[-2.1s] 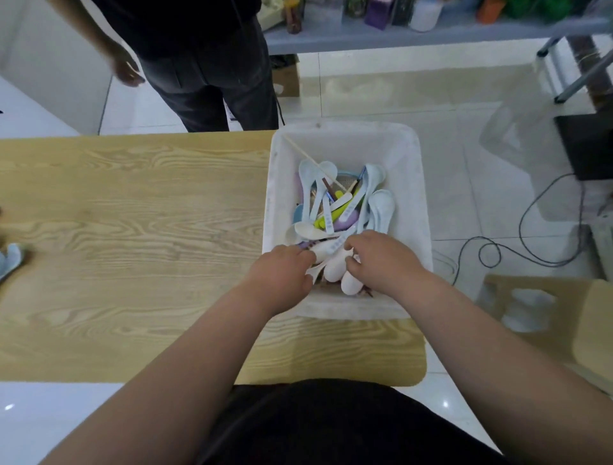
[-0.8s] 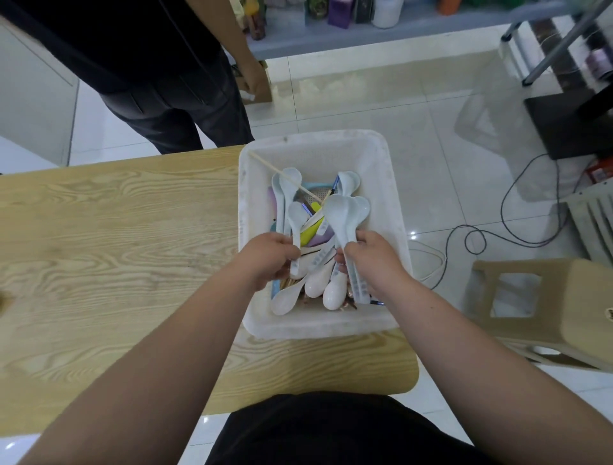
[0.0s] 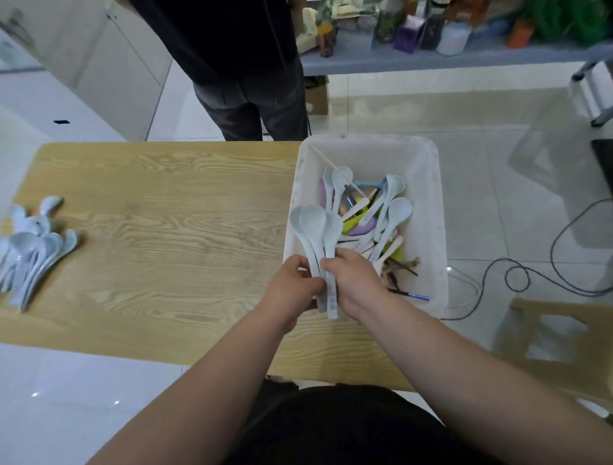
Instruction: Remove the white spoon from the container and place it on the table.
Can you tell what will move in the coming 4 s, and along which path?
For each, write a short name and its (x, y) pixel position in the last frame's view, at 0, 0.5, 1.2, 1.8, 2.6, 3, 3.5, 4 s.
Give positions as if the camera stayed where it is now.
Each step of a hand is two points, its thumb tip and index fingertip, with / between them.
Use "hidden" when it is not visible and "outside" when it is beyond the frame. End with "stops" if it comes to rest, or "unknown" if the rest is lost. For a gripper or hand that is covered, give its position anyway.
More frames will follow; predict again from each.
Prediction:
bunch of pale blue spoons: (318, 247) (162, 315) (40, 315) (41, 271) (64, 274) stops
left hand: (323, 288)/(320, 272) (169, 353)/(172, 334) (41, 351)/(45, 338) (19, 307)/(17, 297) (24, 299)/(43, 274) (28, 300)/(53, 276) (29, 348)/(55, 331) (123, 404)/(146, 384)
right hand: (323, 266)/(314, 254) (176, 325)/(171, 318) (52, 322)/(47, 312) (51, 282)/(49, 273) (48, 297)/(67, 269) (44, 310)/(65, 277) (52, 361)/(71, 347) (142, 423)/(161, 403)

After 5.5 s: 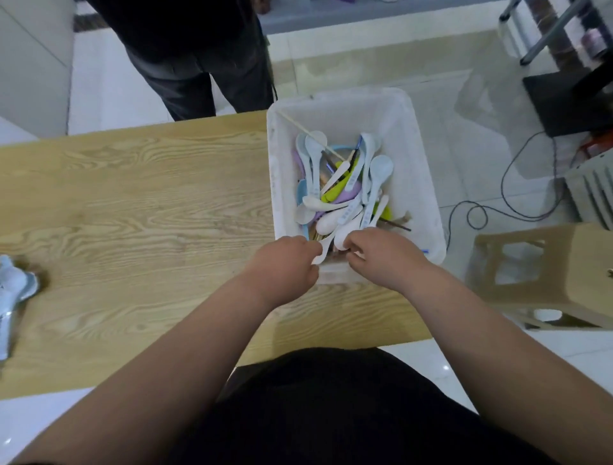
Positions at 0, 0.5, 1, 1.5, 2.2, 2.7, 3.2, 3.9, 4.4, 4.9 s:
bunch of pale blue spoons: (311, 161) (311, 161) (312, 156) (314, 158) (310, 188) (313, 223) (252, 288) (90, 379) (41, 350) (31, 322)
left hand: (315, 261)/(317, 249) (322, 204)/(321, 195) (312, 176)/(294, 147) (332, 184)/(314, 178) (309, 204)/(312, 203) (330, 247)/(335, 237) (263, 334)/(265, 319) (98, 435)/(105, 424) (43, 394)/(48, 381) (1, 369)/(5, 360)
right hand: (350, 250)/(347, 246) (358, 180)/(358, 167) (364, 181)/(371, 170) (367, 185)/(378, 175) (380, 202)/(374, 207) (342, 246)/(322, 233) (243, 291)/(243, 295) (80, 388)/(73, 390) (31, 355)/(31, 355) (28, 321)/(25, 326)

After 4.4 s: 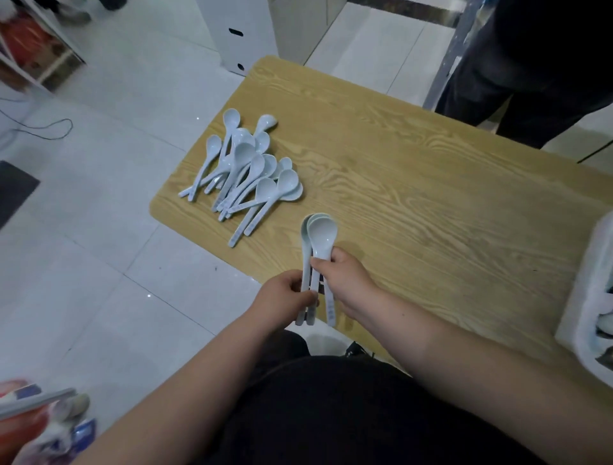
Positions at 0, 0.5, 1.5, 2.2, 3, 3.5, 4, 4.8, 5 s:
bunch of pale blue spoons: (318, 257) (284, 219) (278, 192) stops
left hand: (312, 294)/(319, 287) (256, 243)/(257, 237) (250, 202)/(271, 182) (246, 210)/(268, 189) (401, 359)/(413, 344) (485, 377)/(490, 367) (598, 385)/(594, 375) outside outside
right hand: (313, 256)/(309, 255) (288, 219)/(284, 221) (281, 187)/(290, 188) (271, 217)/(288, 197) (424, 387)/(424, 371) (512, 418)/(509, 394) outside outside outside

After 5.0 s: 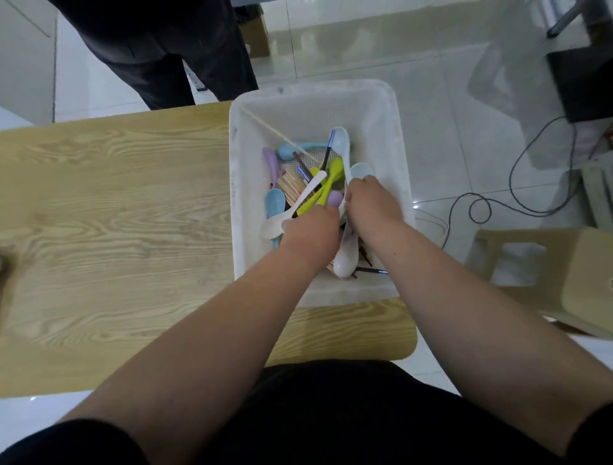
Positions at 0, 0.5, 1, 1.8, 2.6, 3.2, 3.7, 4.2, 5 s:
bunch of pale blue spoons: (352, 180) (346, 198) (338, 217) (273, 283) (69, 444) outside outside (23, 294) (3, 296)
left hand: (331, 228)/(329, 220) (311, 243)/(319, 233) (326, 259)/(331, 263) (285, 331)/(281, 316) outside outside/(3, 409) outside outside outside
right hand: (356, 197)/(352, 193) (348, 200)/(351, 188) (333, 228)/(338, 228) (288, 344)/(283, 310) (74, 460)/outside (9, 397)/outside outside (2, 307)/(24, 295) outside/(5, 284)

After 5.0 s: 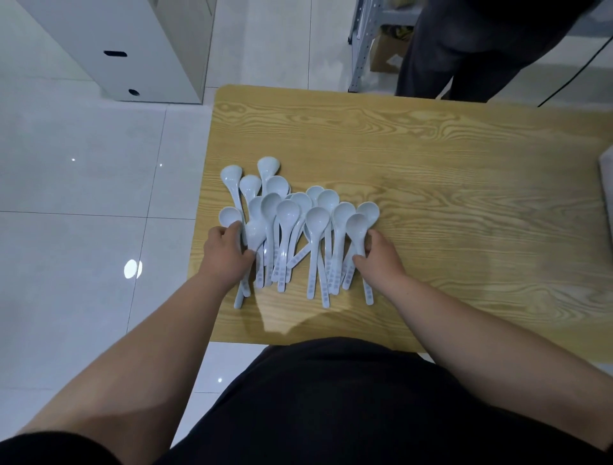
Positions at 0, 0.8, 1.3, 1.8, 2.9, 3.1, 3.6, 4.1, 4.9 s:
left hand: (250, 249)/(237, 224) (311, 297)/(312, 271) (513, 373)/(508, 345) outside outside outside outside outside outside
right hand: (358, 254)/(361, 236) (399, 296)/(400, 274) (562, 385)/(543, 360) outside outside outside outside outside outside

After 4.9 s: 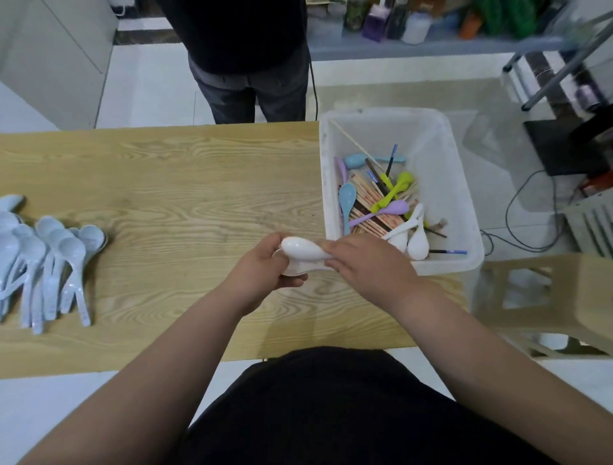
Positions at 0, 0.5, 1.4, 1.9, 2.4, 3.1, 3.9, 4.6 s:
bunch of white spoons: (306, 254) (260, 293) (164, 256) (160, 236) (160, 243) stops
white spoon: (397, 230) (397, 230) (397, 230) (397, 230) (397, 230) (397, 230) (399, 233) (406, 207)
left hand: (283, 261)/(300, 243) (263, 285)/(264, 284) (167, 270)/(161, 268) (165, 269)/(155, 240) (146, 283)/(155, 246) (314, 268)/(322, 249) (370, 246)/(367, 234) (370, 233)/(372, 233)
right hand: (327, 259)/(316, 240) (275, 303)/(268, 299) (165, 269)/(159, 271) (172, 268)/(172, 254) (171, 282)/(179, 261) (355, 256)/(350, 248) (428, 230)/(410, 218) (415, 230)/(403, 213)

